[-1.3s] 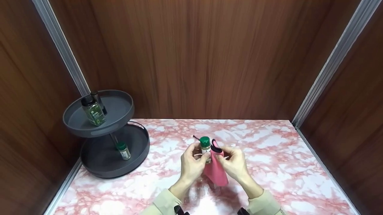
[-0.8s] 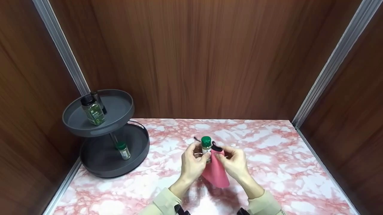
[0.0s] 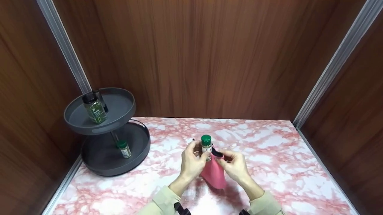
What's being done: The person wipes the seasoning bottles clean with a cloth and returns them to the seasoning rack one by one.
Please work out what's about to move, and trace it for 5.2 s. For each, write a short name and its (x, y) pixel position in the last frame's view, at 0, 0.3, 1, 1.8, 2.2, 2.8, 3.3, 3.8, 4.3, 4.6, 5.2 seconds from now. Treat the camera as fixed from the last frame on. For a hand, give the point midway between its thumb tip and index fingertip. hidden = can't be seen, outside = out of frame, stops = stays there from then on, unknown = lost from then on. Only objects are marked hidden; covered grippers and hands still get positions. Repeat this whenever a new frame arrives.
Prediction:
small green-capped seasoning bottle: (206, 148) (208, 148) (204, 152) (198, 146) (198, 148) (198, 148) (198, 148) (203, 151) (196, 151) (192, 153) (187, 155)
pink cloth with black trim: (214, 171) (216, 170) (218, 162) (210, 170) (206, 171) (206, 171) (206, 171) (209, 171) (218, 165) (218, 166) (226, 172)
left hand: (211, 145) (212, 146) (208, 149) (201, 143) (202, 144) (202, 144) (202, 144) (206, 146) (201, 149) (196, 149) (192, 152)
right hand: (218, 152) (219, 150) (226, 145) (221, 153) (216, 152) (217, 152) (217, 152) (220, 151) (229, 147) (229, 147) (237, 154)

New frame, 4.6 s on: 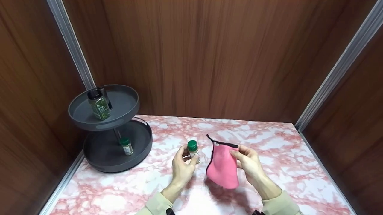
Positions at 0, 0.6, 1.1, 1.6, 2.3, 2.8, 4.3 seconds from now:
small green-capped seasoning bottle: (194, 152) (189, 154) (187, 155) (181, 155) (151, 151) (127, 148) (113, 144)
pink cloth with black trim: (223, 165) (230, 172) (245, 170) (246, 169) (254, 170) stops
left hand: (199, 148) (194, 151) (193, 152) (185, 152) (155, 148) (131, 145) (115, 145)
right hand: (231, 148) (239, 154) (260, 157) (264, 157) (235, 157) (191, 162) (139, 162)

